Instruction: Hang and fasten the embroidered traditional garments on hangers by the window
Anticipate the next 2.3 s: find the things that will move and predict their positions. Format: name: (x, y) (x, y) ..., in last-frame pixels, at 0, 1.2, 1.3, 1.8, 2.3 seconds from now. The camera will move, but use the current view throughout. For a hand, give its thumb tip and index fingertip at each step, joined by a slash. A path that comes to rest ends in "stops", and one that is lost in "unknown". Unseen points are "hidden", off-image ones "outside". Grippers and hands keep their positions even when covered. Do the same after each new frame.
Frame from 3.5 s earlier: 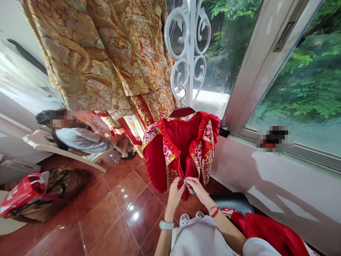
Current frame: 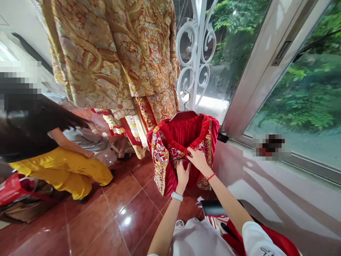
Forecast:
left hand: (188, 164)/(187, 160) (179, 177)/(182, 172) (181, 175)/(182, 167) (188, 165)/(187, 164) (189, 191)/(193, 200)
right hand: (189, 156)/(187, 152) (184, 164)/(182, 168) (182, 165)/(181, 167) (196, 164)/(193, 165) (187, 154)/(181, 156)

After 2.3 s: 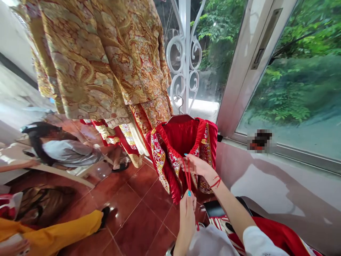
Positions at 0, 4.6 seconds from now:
red pleated embroidered skirt: (183, 153) (184, 160)
left hand: (191, 193)/(195, 202) (187, 160)/(182, 166)
right hand: (185, 157)/(180, 159) (185, 141)/(182, 146)

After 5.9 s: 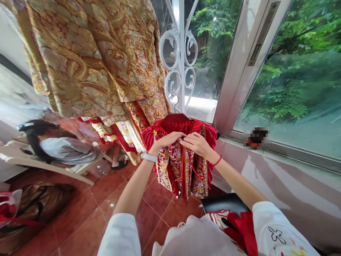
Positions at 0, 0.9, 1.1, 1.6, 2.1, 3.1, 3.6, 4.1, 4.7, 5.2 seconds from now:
red pleated embroidered skirt: (180, 158) (178, 155) (177, 154) (178, 155) (179, 155) (180, 156) (179, 154) (177, 154) stops
left hand: (181, 137)/(188, 138) (124, 161)/(121, 163) (140, 165)/(137, 162) (176, 143)/(175, 145) (169, 146)/(170, 142) (173, 136)/(177, 137) (171, 139)/(172, 141) (161, 146)/(166, 141) (139, 130)/(137, 131) unknown
right hand: (184, 143)/(179, 145) (199, 140)/(200, 140) (198, 144)/(196, 141) (190, 137)/(190, 143) (200, 141)/(195, 141) (186, 131)/(183, 136) (196, 130)/(194, 135) (207, 134)/(204, 131) (214, 113)/(212, 117) (200, 117)/(203, 121)

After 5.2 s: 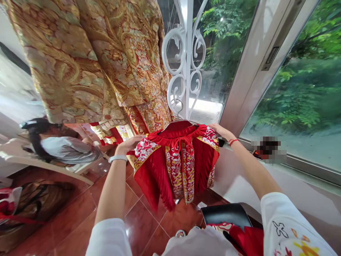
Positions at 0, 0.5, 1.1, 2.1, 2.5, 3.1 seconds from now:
right hand: (205, 125)/(207, 129) (208, 130)/(208, 135) (209, 136)/(206, 132) (200, 133)/(202, 123) (208, 126)/(202, 122) (212, 137)/(206, 128)

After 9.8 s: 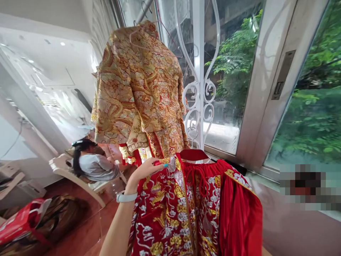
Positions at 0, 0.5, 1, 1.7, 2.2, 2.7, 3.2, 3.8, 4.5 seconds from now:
red embroidered jacket: (160, 210) (170, 219) (192, 202) (194, 190) (191, 189) (194, 180) (198, 188) stops
left hand: (167, 164)/(160, 169) (171, 167)/(164, 169) (178, 173)/(172, 169) (178, 169)/(172, 155) (158, 207)/(147, 203) (190, 234)/(188, 233) outside outside outside/(197, 251)

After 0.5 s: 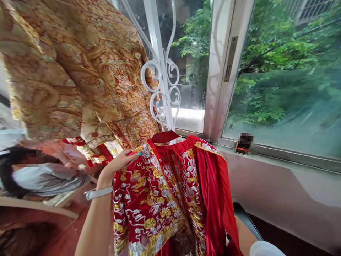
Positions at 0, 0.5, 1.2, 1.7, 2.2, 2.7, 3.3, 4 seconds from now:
red embroidered jacket: (147, 199) (166, 179) (168, 169) (167, 170) (171, 163) (174, 168) stops
left hand: (141, 154)/(135, 158) (151, 158)/(145, 157) (150, 156)/(143, 143) (135, 195)/(123, 195) (171, 205)/(169, 206) (178, 224)/(178, 219) (180, 223)/(179, 217) (179, 221)/(176, 214)

